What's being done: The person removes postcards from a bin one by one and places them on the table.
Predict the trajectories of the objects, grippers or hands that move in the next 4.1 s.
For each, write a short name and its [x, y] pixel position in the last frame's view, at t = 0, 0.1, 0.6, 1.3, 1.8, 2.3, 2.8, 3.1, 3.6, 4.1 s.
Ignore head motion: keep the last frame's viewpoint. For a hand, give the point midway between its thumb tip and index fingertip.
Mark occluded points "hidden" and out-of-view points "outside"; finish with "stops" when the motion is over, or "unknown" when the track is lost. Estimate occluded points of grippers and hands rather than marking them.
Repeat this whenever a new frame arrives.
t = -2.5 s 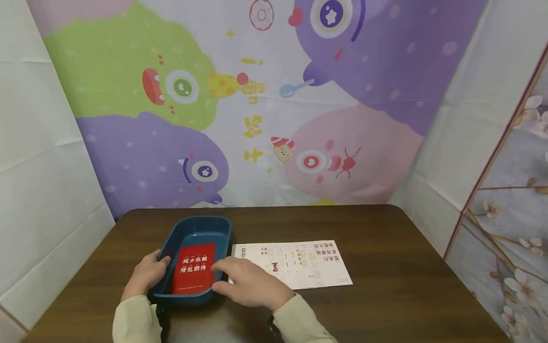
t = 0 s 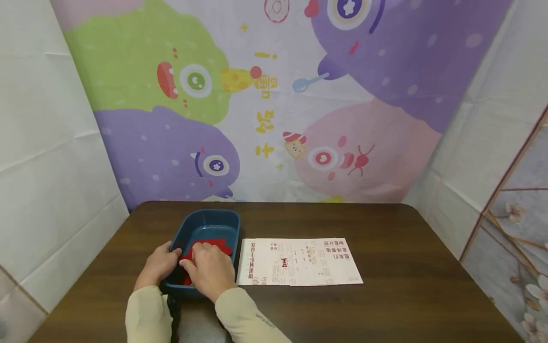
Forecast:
red postcard with two rows of white characters: [204, 254] [204, 253] [199, 247] [197, 254] [196, 253] [195, 252] [193, 250] [193, 250] [197, 244] [260, 232]
right hand: [190, 257] [190, 258] [199, 254] [202, 247] [202, 249] [200, 250] [198, 248] [198, 247] [203, 239] [270, 215]

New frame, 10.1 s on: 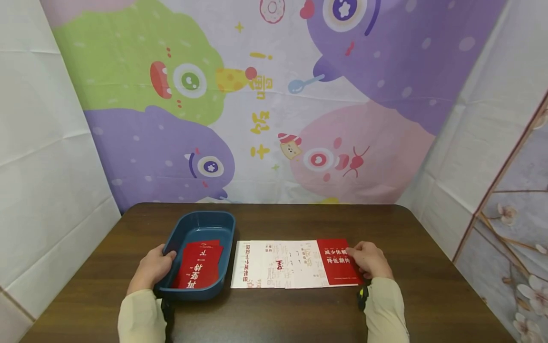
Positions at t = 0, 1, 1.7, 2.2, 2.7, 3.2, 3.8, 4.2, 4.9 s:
right hand: [345, 248] [344, 249] [344, 248] [344, 247] [287, 230] [195, 260] [195, 267] [196, 268] [189, 257]

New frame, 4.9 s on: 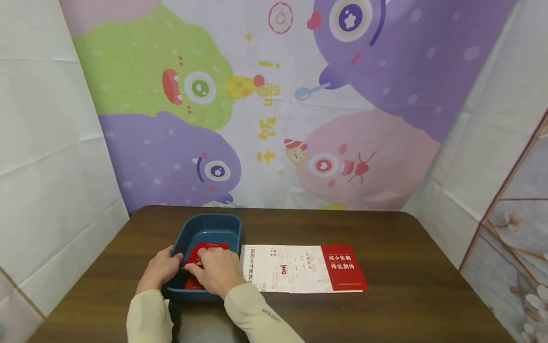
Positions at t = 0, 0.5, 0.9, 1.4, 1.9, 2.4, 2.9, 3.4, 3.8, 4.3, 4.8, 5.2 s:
red postcard with one column of white characters: [200, 260] [201, 260] [201, 257] [215, 239] [290, 232] [346, 220] [373, 221] [364, 244] [356, 259] [355, 266] stops
right hand: [195, 259] [208, 246] [211, 242] [231, 234] [304, 223] [361, 210] [381, 216] [374, 236] [364, 248] [361, 252] stops

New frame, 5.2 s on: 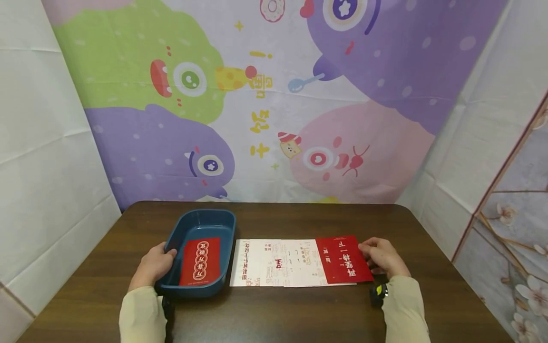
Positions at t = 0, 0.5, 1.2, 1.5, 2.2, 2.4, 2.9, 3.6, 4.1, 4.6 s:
right hand: [354, 243] [355, 243] [347, 243] [347, 243] [346, 242] [346, 242] [332, 238] [229, 257] [191, 267] [192, 263]

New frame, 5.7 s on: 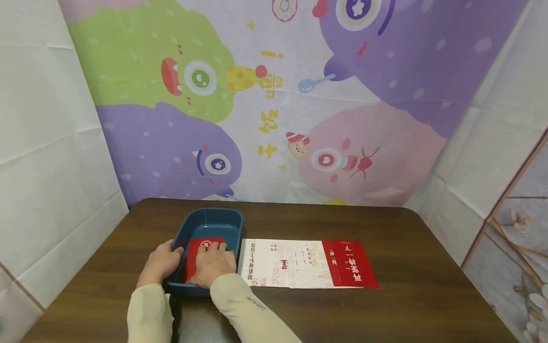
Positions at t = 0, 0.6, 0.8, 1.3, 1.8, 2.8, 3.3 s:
red postcard with circled white characters: [202, 255] [199, 257] [198, 256] [201, 253] [199, 250] [196, 250] [234, 226]
right hand: [197, 261] [197, 266] [193, 269] [191, 255] [200, 243] [207, 237] [251, 225]

